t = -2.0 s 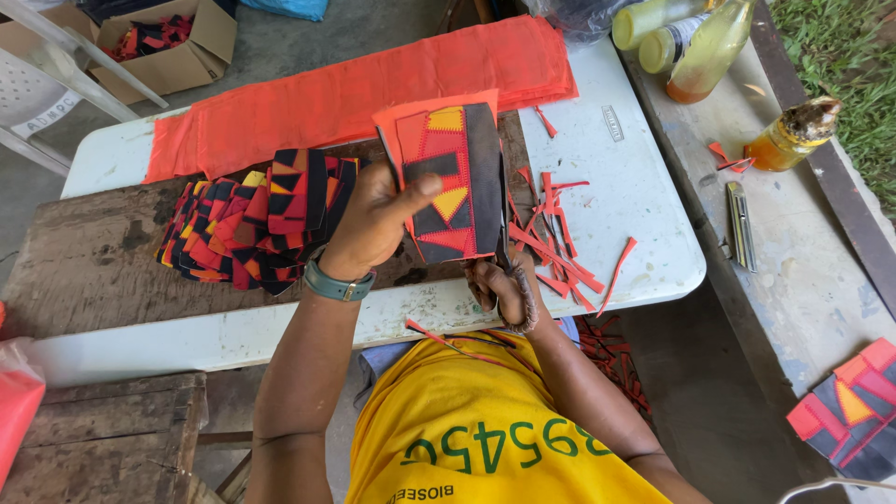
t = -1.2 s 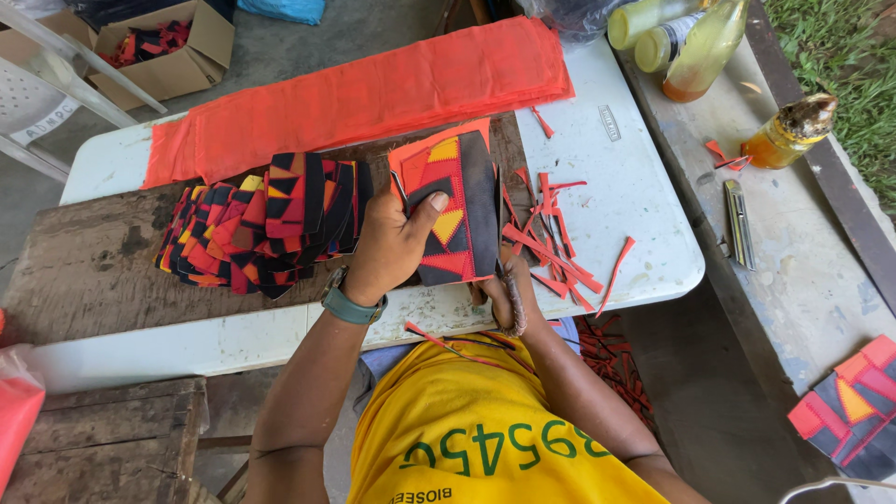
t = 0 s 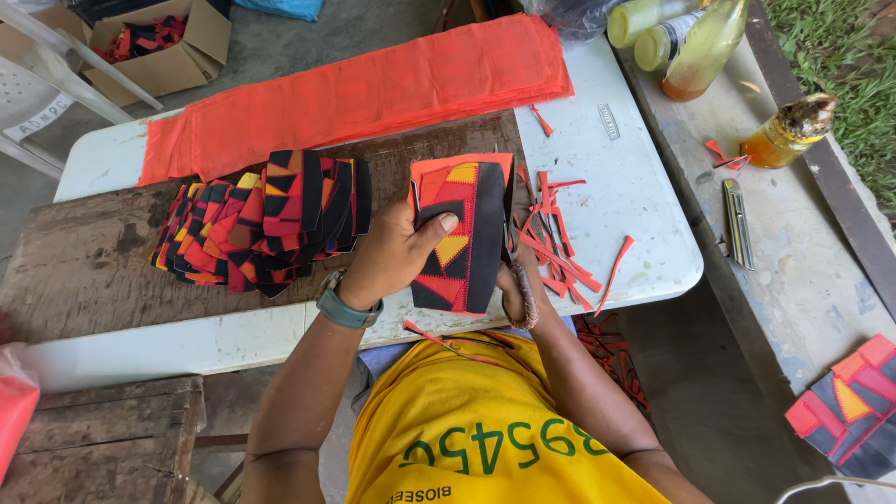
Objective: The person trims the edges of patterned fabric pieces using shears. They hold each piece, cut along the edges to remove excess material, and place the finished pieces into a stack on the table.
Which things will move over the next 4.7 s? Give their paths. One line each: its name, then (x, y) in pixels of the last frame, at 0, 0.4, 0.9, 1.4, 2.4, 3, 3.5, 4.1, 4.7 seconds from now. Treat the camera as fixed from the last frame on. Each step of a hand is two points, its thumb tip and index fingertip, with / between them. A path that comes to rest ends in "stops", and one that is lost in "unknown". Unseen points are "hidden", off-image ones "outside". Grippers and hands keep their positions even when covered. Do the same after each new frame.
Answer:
red, black and yellow patchwork fabric piece: (459, 234) (456, 232) (484, 215) (413, 168) (416, 179) (421, 197) (431, 216) (424, 210) (428, 202)
metal shears with wrapped handles: (510, 255) (509, 245) (578, 197) (532, 224) (495, 240) (496, 238) (506, 237) (505, 240) (515, 234)
left hand: (455, 218)/(455, 204) (455, 216)/(457, 198) (456, 210)/(464, 171) (449, 182)/(442, 160) (458, 188)/(458, 168) (462, 207)/(463, 193) (469, 229)/(472, 212) (459, 229)/(461, 211) (456, 231)/(455, 205)
right hand: (483, 257)/(473, 233) (480, 258)/(471, 255) (532, 222)/(517, 208) (508, 259)/(495, 260) (476, 257)/(475, 270) (477, 255)/(473, 264) (480, 252)/(473, 248) (486, 258)/(482, 265) (495, 245)/(493, 265)

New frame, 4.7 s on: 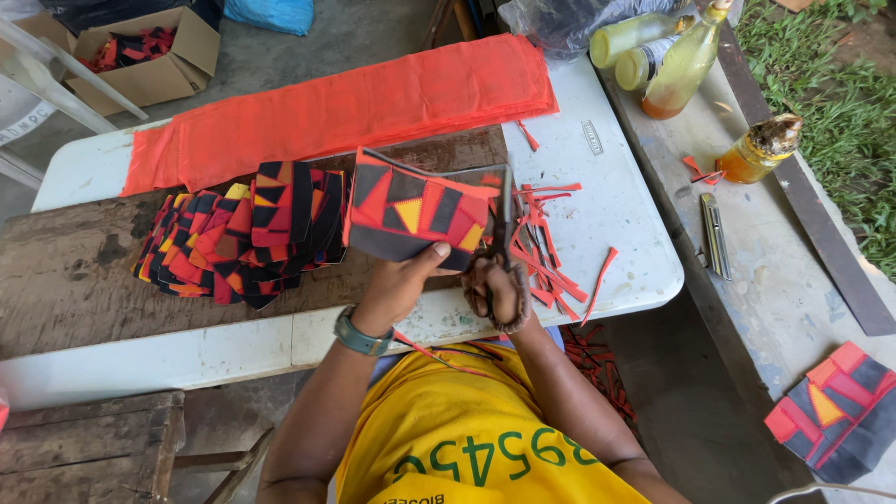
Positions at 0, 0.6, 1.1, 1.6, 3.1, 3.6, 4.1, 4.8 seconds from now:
red, black and yellow patchwork fabric piece: (416, 214) (386, 150) (403, 169) (405, 177) (424, 175) (430, 183) (430, 183) (444, 216)
metal shears with wrapped handles: (501, 246) (473, 285) (471, 261) (476, 261) (477, 263) (480, 265) (477, 259) (487, 254)
left hand: (444, 244)/(442, 218) (401, 190)/(399, 168) (416, 205)/(417, 192) (421, 211)/(420, 200) (428, 193)/(431, 176) (432, 199)/(436, 184) (435, 200)/(436, 183) (445, 228)/(442, 215)
right hand: (482, 257)/(480, 277) (459, 322)/(452, 308) (446, 286)/(446, 268) (454, 281)/(456, 284) (454, 283)/(455, 279) (461, 276)/(461, 285) (454, 275)/(456, 291) (460, 267)/(458, 271)

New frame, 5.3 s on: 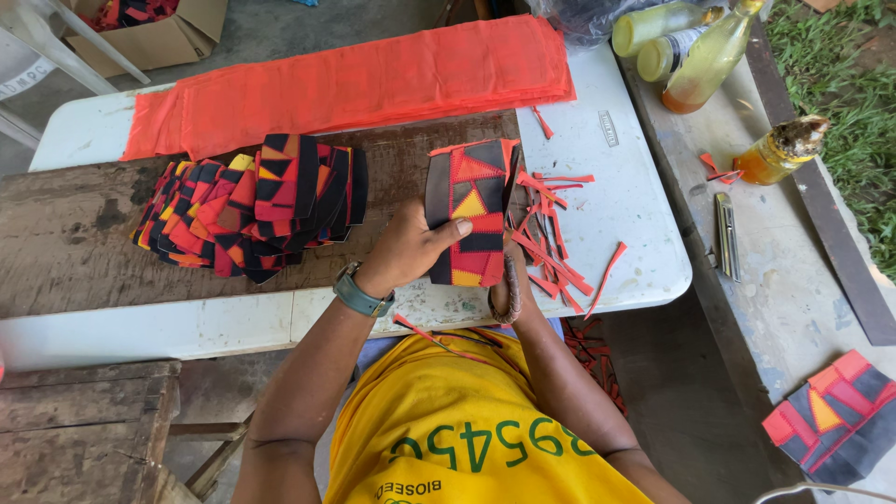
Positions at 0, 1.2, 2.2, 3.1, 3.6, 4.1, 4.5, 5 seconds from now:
red, black and yellow patchwork fabric piece: (468, 211) (464, 233) (460, 233) (416, 177) (418, 182) (421, 176) (438, 189) (447, 195)
metal shears with wrapped handles: (507, 235) (516, 232) (566, 194) (487, 239) (492, 233) (497, 239) (504, 239) (515, 229)
left hand: (471, 224)/(472, 208) (462, 207)/(466, 180) (425, 203)/(464, 159) (463, 182)/(461, 169) (461, 186)/(465, 175) (462, 186)/(464, 172) (480, 204)/(484, 197) (477, 206)/(485, 200)
right hand: (482, 252)/(470, 229) (493, 247)/(489, 270) (523, 222)/(520, 197) (465, 261)/(462, 237) (469, 253)/(461, 241) (479, 255)/(474, 266) (481, 253)/(478, 262) (490, 243)/(485, 255)

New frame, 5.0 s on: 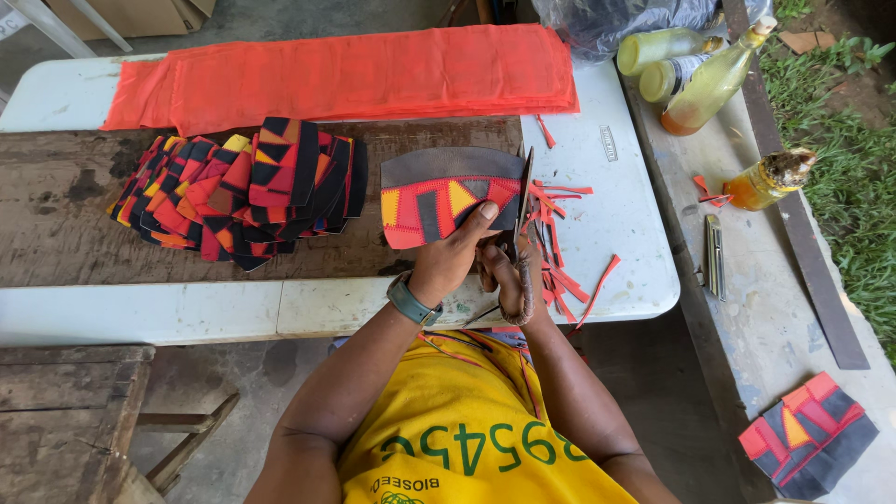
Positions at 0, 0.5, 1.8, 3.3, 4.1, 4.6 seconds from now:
red, black and yellow patchwork fabric piece: (451, 195) (451, 184) (327, 184) (327, 184) (277, 174) (311, 204)
metal shears with wrapped handles: (517, 235) (514, 228) (673, 235) (614, 206) (609, 212) (445, 232)
left hand: (483, 209)/(489, 203) (489, 201)/(491, 193) (564, 188)/(566, 178) (429, 213)/(414, 171) (316, 194)/(307, 163) (381, 269)/(372, 234)
right hand: (491, 247)/(483, 258) (487, 239)/(480, 246) (640, 242)/(629, 250) (589, 215)/(599, 228) (585, 222)/(593, 234) (459, 242)/(465, 226)

